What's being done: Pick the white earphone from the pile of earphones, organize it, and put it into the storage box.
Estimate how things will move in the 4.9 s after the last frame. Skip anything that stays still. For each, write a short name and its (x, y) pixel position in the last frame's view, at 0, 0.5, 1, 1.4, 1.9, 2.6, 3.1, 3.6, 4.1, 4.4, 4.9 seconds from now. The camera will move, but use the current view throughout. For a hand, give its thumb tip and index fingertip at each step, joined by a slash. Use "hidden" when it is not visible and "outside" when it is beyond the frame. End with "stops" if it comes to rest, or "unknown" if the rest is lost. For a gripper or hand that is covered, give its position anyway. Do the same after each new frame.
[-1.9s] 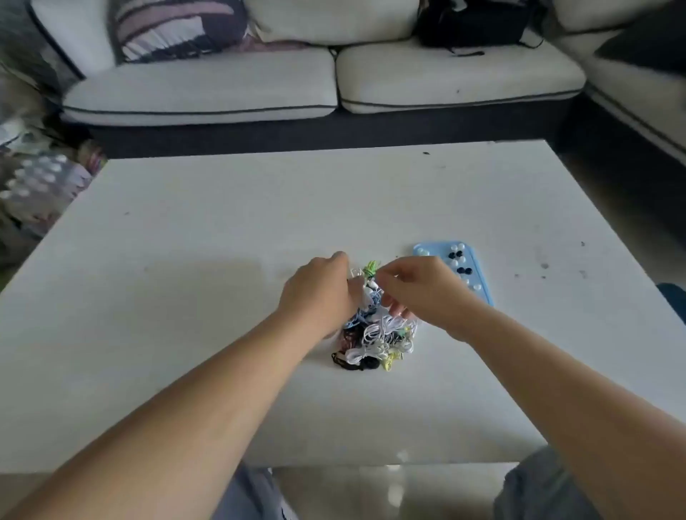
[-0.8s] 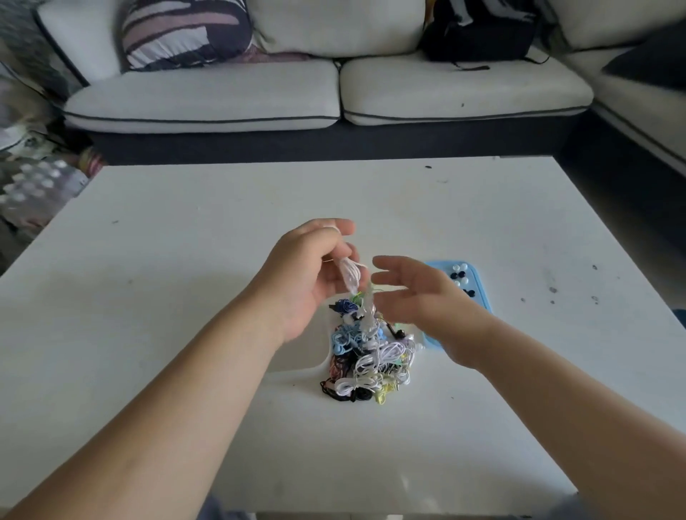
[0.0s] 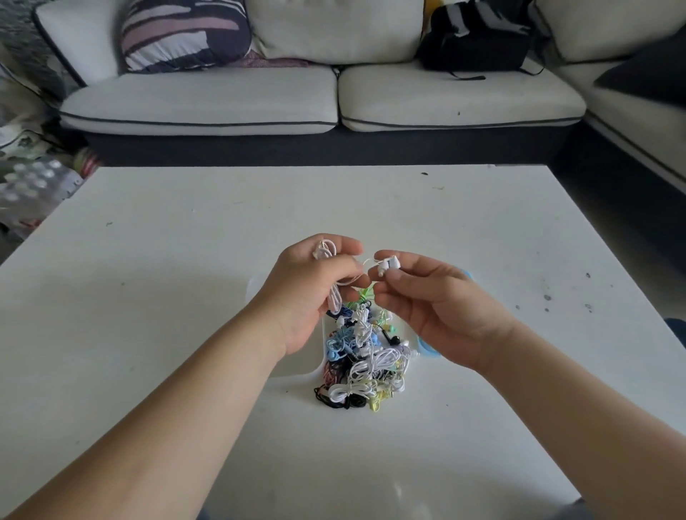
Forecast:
white coiled earphones: (332, 276) (346, 274) (350, 278) (356, 289) (411, 348) (412, 341) (404, 332) (407, 313) (404, 310) (405, 309) (410, 306)
small white ear tip: hidden hidden hidden hidden hidden hidden (445, 341) (439, 316) (431, 283) stops
left hand: (359, 265)/(363, 252) (380, 268)/(377, 271) (367, 266)/(377, 259) (367, 268)/(369, 256) (435, 298)/(436, 294) (417, 307)/(418, 304) (412, 305)/(412, 301) (410, 289)/(417, 281) (417, 284)/(420, 275) stops
right hand: (391, 281)/(377, 263) (386, 283)/(374, 272) (386, 280)/(375, 277) (395, 289)/(385, 282) (458, 327)/(458, 324) (457, 339)/(460, 350) (460, 337)/(459, 341) (433, 304)/(435, 287) (443, 292)/(434, 289) (441, 287)/(434, 288) (434, 291)/(428, 296)

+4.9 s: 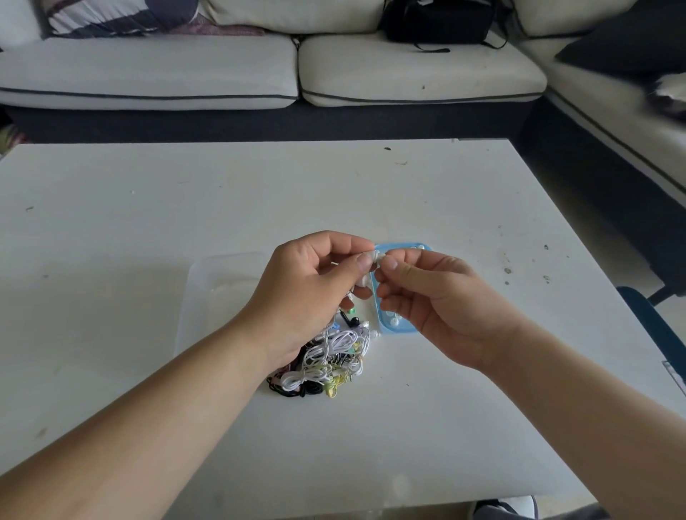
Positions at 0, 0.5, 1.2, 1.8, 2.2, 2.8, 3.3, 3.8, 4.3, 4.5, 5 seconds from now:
white coiled earphones: (361, 284) (357, 290) (359, 300) (345, 316) (341, 310) (346, 294) stops
small white ear tip: (379, 258) (373, 257) (376, 258) (369, 268) (364, 259) (363, 249) (365, 248) (365, 248) (363, 251) (360, 249) (360, 244)
small white ear tip: hidden hidden (395, 323) hidden hidden (387, 259) (378, 261) (373, 262) (370, 267) (368, 265) (368, 259)
left hand: (366, 258)/(371, 251) (361, 257)/(364, 250) (363, 262)/(365, 256) (361, 268)/(359, 264) (360, 274)/(355, 254) (362, 267)/(352, 242) (365, 269)/(355, 241) (366, 268)/(354, 237) (365, 271)/(353, 243) (361, 268)/(349, 243) (359, 260)/(351, 234)
right hand: (385, 266)/(379, 271) (378, 269)/(371, 272) (391, 267)/(395, 275) (398, 319)/(400, 324) (403, 315)/(403, 321) (396, 266)/(385, 262) (388, 266)/(380, 266) (384, 269)/(379, 271) (377, 274)/(376, 276) (375, 274)/(374, 275) (377, 263)/(371, 270)

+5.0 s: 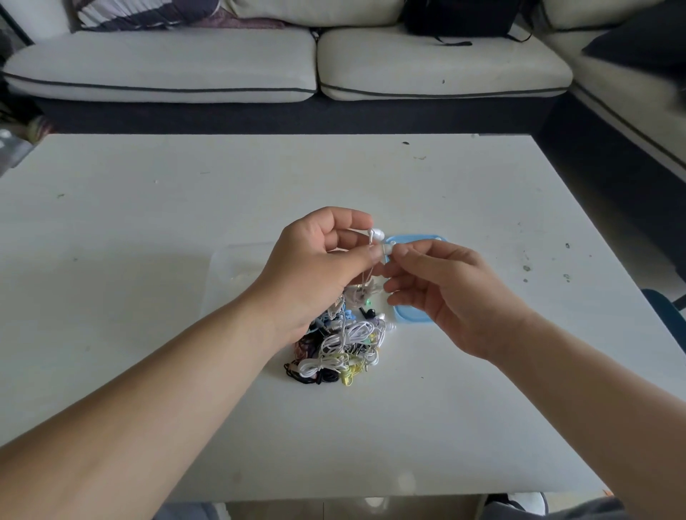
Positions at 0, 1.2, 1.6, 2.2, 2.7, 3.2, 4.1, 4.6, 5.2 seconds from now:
white coiled earphones: (318, 365) (308, 369) (314, 353) (379, 232) (362, 291) (356, 323) (358, 318) (358, 322) (346, 340)
left hand: (379, 251)/(372, 225) (269, 322)/(269, 338) (297, 294)/(301, 308) (332, 239)/(358, 307) (355, 239)/(366, 250) (393, 277)/(392, 292) (377, 263)/(378, 266) (374, 263)/(377, 267) (374, 274)/(381, 269)
right hand: (397, 254)/(390, 261) (326, 374)/(341, 362) (328, 352)/(327, 348) (384, 240)/(369, 231) (383, 298)/(370, 279) (395, 265)/(386, 263) (388, 281)/(383, 285) (406, 257)/(409, 278) (430, 302)/(426, 312)

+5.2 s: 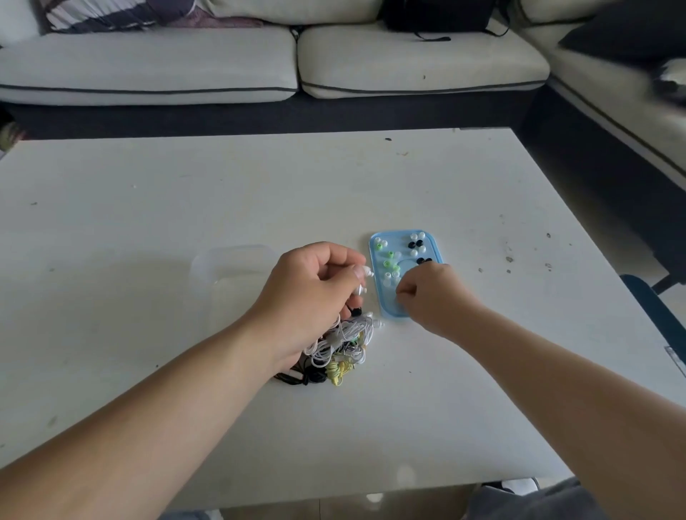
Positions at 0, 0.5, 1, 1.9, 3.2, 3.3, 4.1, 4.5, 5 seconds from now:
white coiled earphones: (330, 338) (332, 321) (334, 314) (344, 271) (350, 282) (350, 283) (346, 284) (344, 281) (334, 307)
small white ear tip: hidden (374, 267) (368, 252) (357, 241) (366, 246) (365, 245) (361, 243) (357, 241) (363, 247)
left hand: (357, 271)/(363, 266) (358, 266)/(360, 257) (354, 252)/(359, 244) (345, 241)/(346, 235) (351, 251)/(355, 242) (352, 248)/(354, 242) (347, 246)/(350, 238) (342, 243)/(345, 235) (355, 250)/(356, 243)
right hand: (416, 297)/(412, 306) (380, 274)/(383, 271) (377, 260)/(371, 260) (365, 250)/(355, 250) (378, 243)/(376, 237) (381, 243)/(370, 243) (371, 252)/(364, 257) (362, 253)/(360, 253) (372, 254)/(361, 253)

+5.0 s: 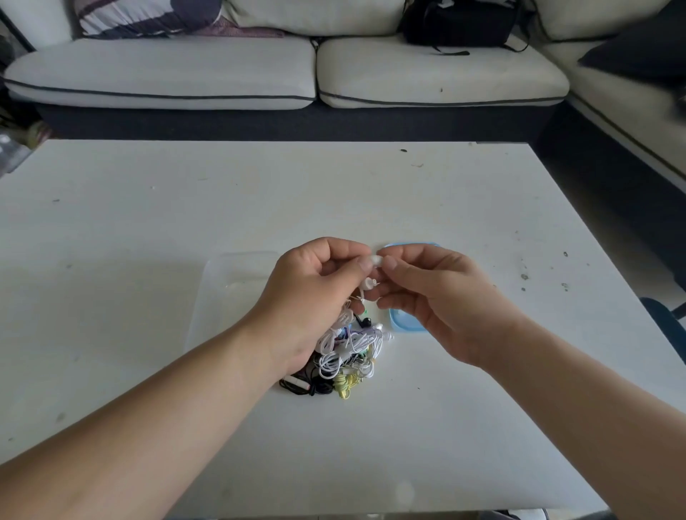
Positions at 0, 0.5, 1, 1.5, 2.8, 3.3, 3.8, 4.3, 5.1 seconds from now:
white coiled earphones: (345, 318) (341, 318) (333, 327) (334, 320) (343, 310) (338, 302) (257, 319) (262, 320) (270, 322)
white coiled earphones: (347, 351) (347, 351) (347, 351) (347, 351) (347, 351) (347, 351) (347, 351) (347, 351) (369, 346)
small white ear tip: hidden hidden (402, 311) hidden (374, 256) (369, 252) hidden hidden hidden
left hand: (369, 262)/(371, 255) (358, 257)/(358, 245) (371, 274)/(371, 265) (363, 271)/(359, 263) (363, 260)/(366, 252) (357, 256)/(360, 249) (265, 292)/(272, 294) (244, 326)/(268, 310) (354, 341)/(370, 316)
right hand: (386, 266)/(374, 265) (366, 283)/(371, 278) (418, 276)/(416, 284) (424, 317)/(420, 326) (383, 266)/(374, 271) (384, 266)/(380, 260) (320, 285)/(310, 290) (323, 280)/(314, 286) (397, 323)/(370, 314)

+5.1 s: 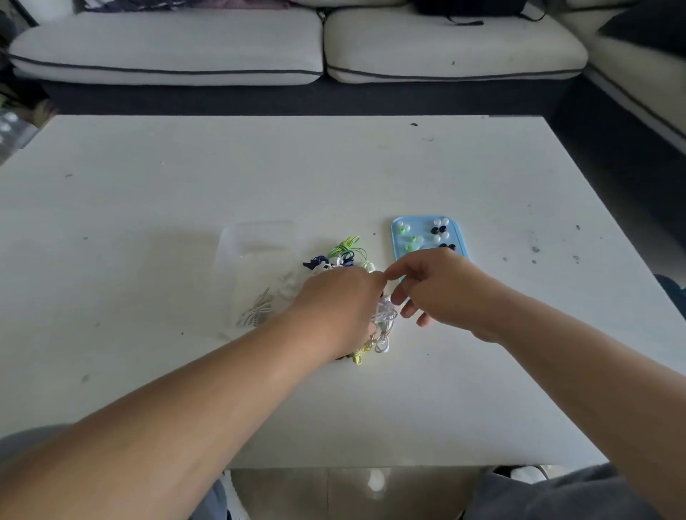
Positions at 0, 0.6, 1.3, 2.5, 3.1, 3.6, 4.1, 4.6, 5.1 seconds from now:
white coiled earphones: (382, 313) (353, 202) (316, 307) (342, 297) (338, 294) (331, 297) (336, 312) (352, 313) (348, 317)
left hand: (367, 308)/(383, 284) (377, 195)/(390, 197) (352, 241)/(366, 226) (380, 239)/(365, 236) (368, 225)/(367, 217) (369, 225)/(369, 211) (390, 230)/(391, 223) (395, 247)/(398, 238) (395, 251)/(398, 243)
right hand: (410, 290)/(383, 282) (363, 263)/(356, 238) (386, 242)/(374, 229) (381, 249)/(371, 239) (389, 238)/(377, 238) (389, 242)/(381, 243) (431, 223)/(432, 245) (438, 268)/(437, 277) (451, 268)/(432, 270)

